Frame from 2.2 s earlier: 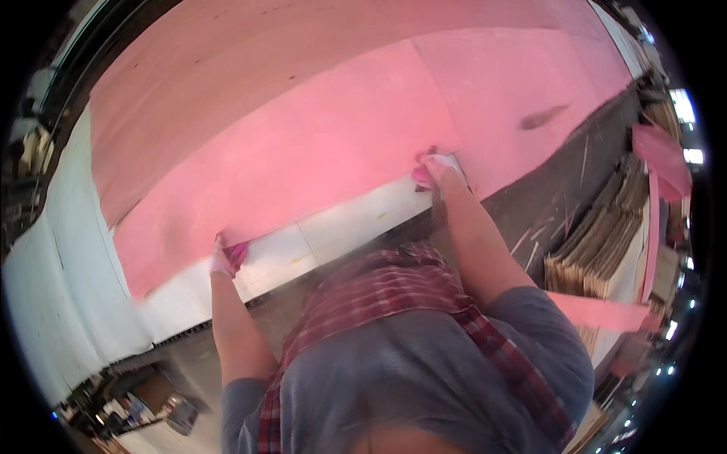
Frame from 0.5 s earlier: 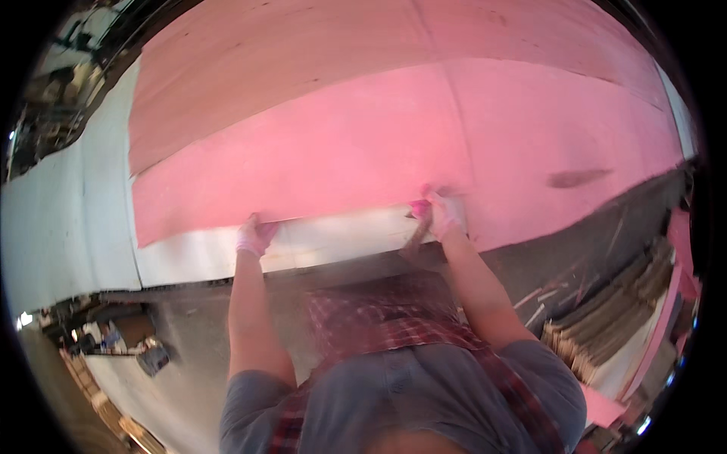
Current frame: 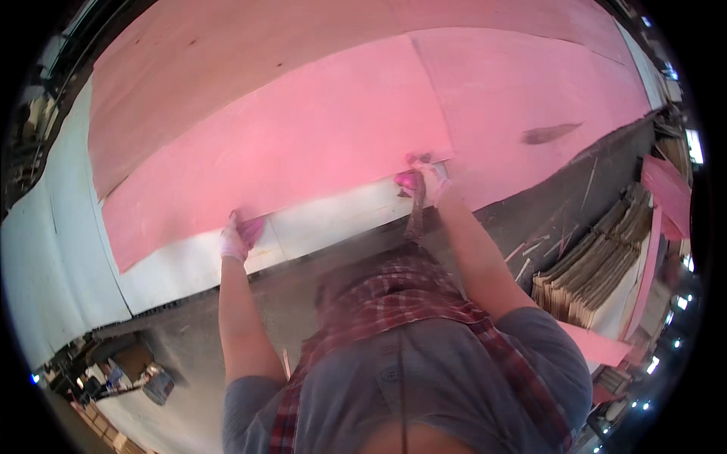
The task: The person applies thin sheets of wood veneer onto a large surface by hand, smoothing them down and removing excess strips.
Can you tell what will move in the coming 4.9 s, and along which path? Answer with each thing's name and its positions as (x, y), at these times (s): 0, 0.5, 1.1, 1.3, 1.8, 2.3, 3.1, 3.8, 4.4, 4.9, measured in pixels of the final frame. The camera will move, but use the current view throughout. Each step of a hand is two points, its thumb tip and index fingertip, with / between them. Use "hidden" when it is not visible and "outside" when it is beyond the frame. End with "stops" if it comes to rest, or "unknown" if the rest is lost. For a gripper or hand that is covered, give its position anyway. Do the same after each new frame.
large pink veneer sheet: (278, 142) (304, 133) stops
dark veneer knife: (417, 207) (472, 266) (501, 227) (513, 206) (510, 201) (497, 198) (468, 216) (467, 212) hidden hidden
narrow pink veneer strip: hidden hidden hidden hidden hidden hidden hidden hidden (544, 222) (579, 240)
left hand: (232, 212)/(241, 211) (254, 209)/(271, 224) (471, 208)/(458, 183) (466, 199)/(455, 181) (461, 200)/(446, 189) (471, 196)/(453, 183) (474, 180)/(456, 190) (468, 175)/(450, 186) (454, 173)/(438, 177) (455, 170)/(437, 179)
right hand: (414, 157)/(409, 164) (480, 222)/(471, 228) (498, 194)/(490, 198) (501, 183)/(496, 192) (493, 177)/(494, 193) (478, 168)/(479, 179) (459, 196)/(453, 199) (460, 208)/(457, 206) (500, 291)/(497, 297) (530, 334)/(529, 336)

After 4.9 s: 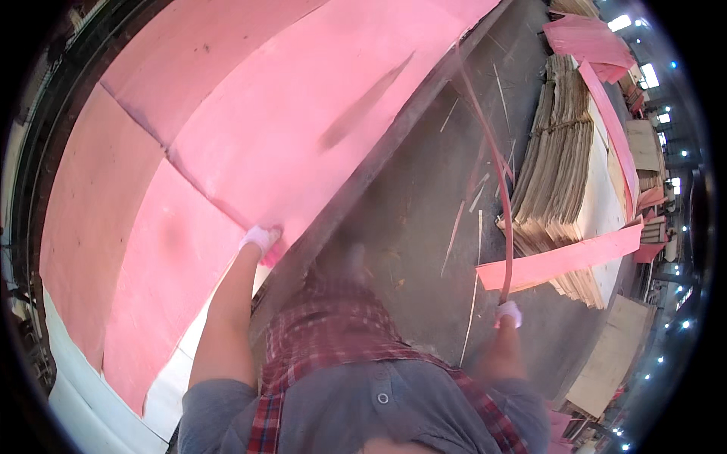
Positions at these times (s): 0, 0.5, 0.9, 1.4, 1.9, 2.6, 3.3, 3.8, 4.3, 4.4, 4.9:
dark veneer knife: hidden hidden hidden hidden hidden (272, 367) (225, 354) (212, 356) (210, 361) (207, 366) (194, 373)
narrow pink veneer strip: (500, 170) (552, 198) (517, 205) (295, 120) (244, 380) (233, 446) (162, 396) (161, 376) (162, 377) (162, 377) (153, 386)
left hand: (279, 226)/(273, 243) (276, 230)/(274, 248) (278, 226)/(280, 247) (292, 283)/(246, 271) (263, 382)/(247, 376) outside (161, 428)/(160, 424) (159, 408)/(158, 404) (157, 410)/(159, 404) (156, 410)/(159, 404) (149, 417)/(152, 410)
right hand: (499, 303)/(503, 303) (502, 322)/(499, 324) (466, 250)/(465, 248) (348, 257)/(337, 248) (344, 417)/(337, 413) (230, 344)/(227, 352) (186, 329)/(192, 324) (187, 329)/(192, 328) (183, 333)/(187, 328) (179, 338)/(185, 335) (170, 347)/(172, 342)

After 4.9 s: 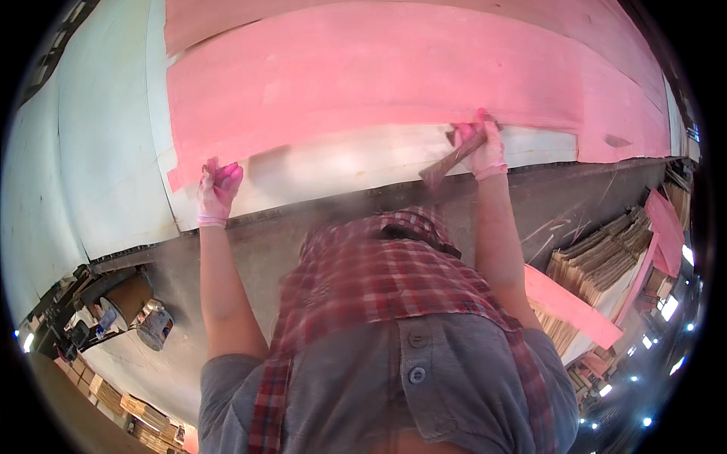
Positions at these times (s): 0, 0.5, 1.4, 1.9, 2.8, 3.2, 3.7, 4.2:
dark veneer knife: (452, 159) (443, 153) (481, 152) (529, 152) (520, 136) (455, 292) (453, 302) (452, 337)
narrow pink veneer strip: (358, 121) (358, 124) (430, 106) (435, 102) (431, 90) stops
left hand: (204, 169)/(218, 161) (223, 157)/(231, 151) (302, 127)/(287, 123) (360, 146)/(350, 101) (276, 115)/(258, 84) (299, 147)/(284, 106) (347, 106)/(343, 91) (347, 92)/(325, 81)
right hand: (489, 117)/(479, 113) (472, 121)/(471, 118) (493, 114)/(491, 112) (518, 117)/(516, 117) (555, 120)/(544, 111) (502, 299)/(493, 283) (492, 319)/(487, 304) (485, 351)/(481, 339)

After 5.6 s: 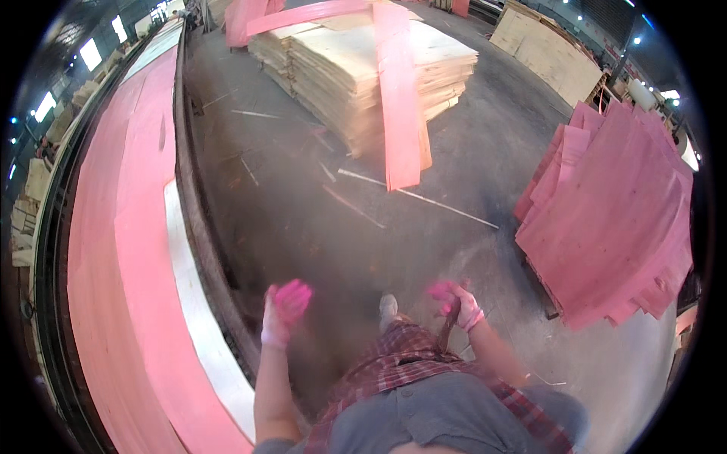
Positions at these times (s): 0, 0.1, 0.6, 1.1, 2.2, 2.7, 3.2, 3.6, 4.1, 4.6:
dark veneer knife: (450, 321) (458, 301) (457, 218) (439, 145) (431, 65) hidden hidden hidden (449, 19) (541, 54)
wide pink veneer strip: (399, 96) (399, 96) (399, 96) (395, 83) (388, 64) (398, 64) (412, 75) (427, 64) (442, 62) (417, 65)
tan knotted veneer strip: (425, 142) (425, 142) (425, 142) (425, 142) (425, 142) (425, 142) (425, 142) (360, 55) (379, 39) (503, 106)
left hand: (268, 293)/(292, 287) (303, 238)/(318, 233) (359, 121)/(357, 121) (383, 46)/(376, 49) (392, 63)/(391, 59) (391, 71)/(390, 67) (395, 79)/(394, 76) (413, 73)/(411, 69) (421, 80)/(422, 74) (399, 58)/(396, 55)
right hand: (453, 288)/(440, 286) (468, 269)/(455, 267) (465, 192)/(454, 199) (443, 133)/(436, 141) (427, 52)/(421, 53) (416, 52)/(412, 54) (429, 52)/(425, 54) (423, 38)/(420, 39) (441, 19)/(439, 20) (539, 38)/(539, 40)

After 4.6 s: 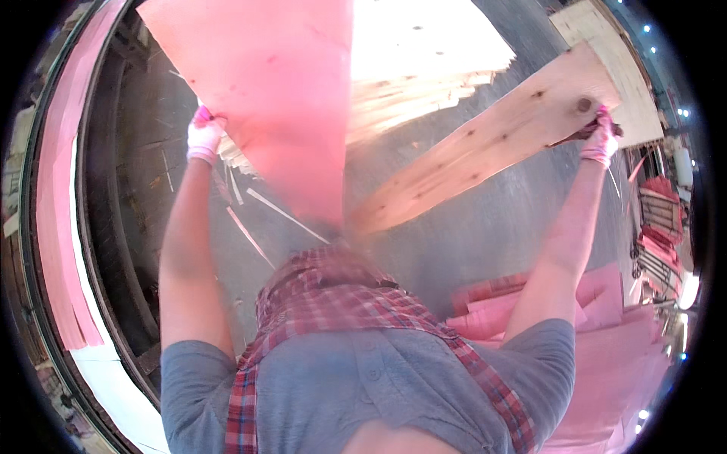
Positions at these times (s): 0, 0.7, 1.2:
dark veneer knife: (582, 134) (293, 249) (88, 390)
wide pink veneer strip: (278, 102) (240, 248) (240, 248)
tan knotted veneer strip: (488, 142) (358, 110) (167, 260)
left hand: (219, 118)/(216, 109) (330, 280)/(328, 226) (164, 394)/(158, 382)
right hand: (599, 101)/(597, 104) (154, 236)/(175, 166) (65, 392)/(55, 371)

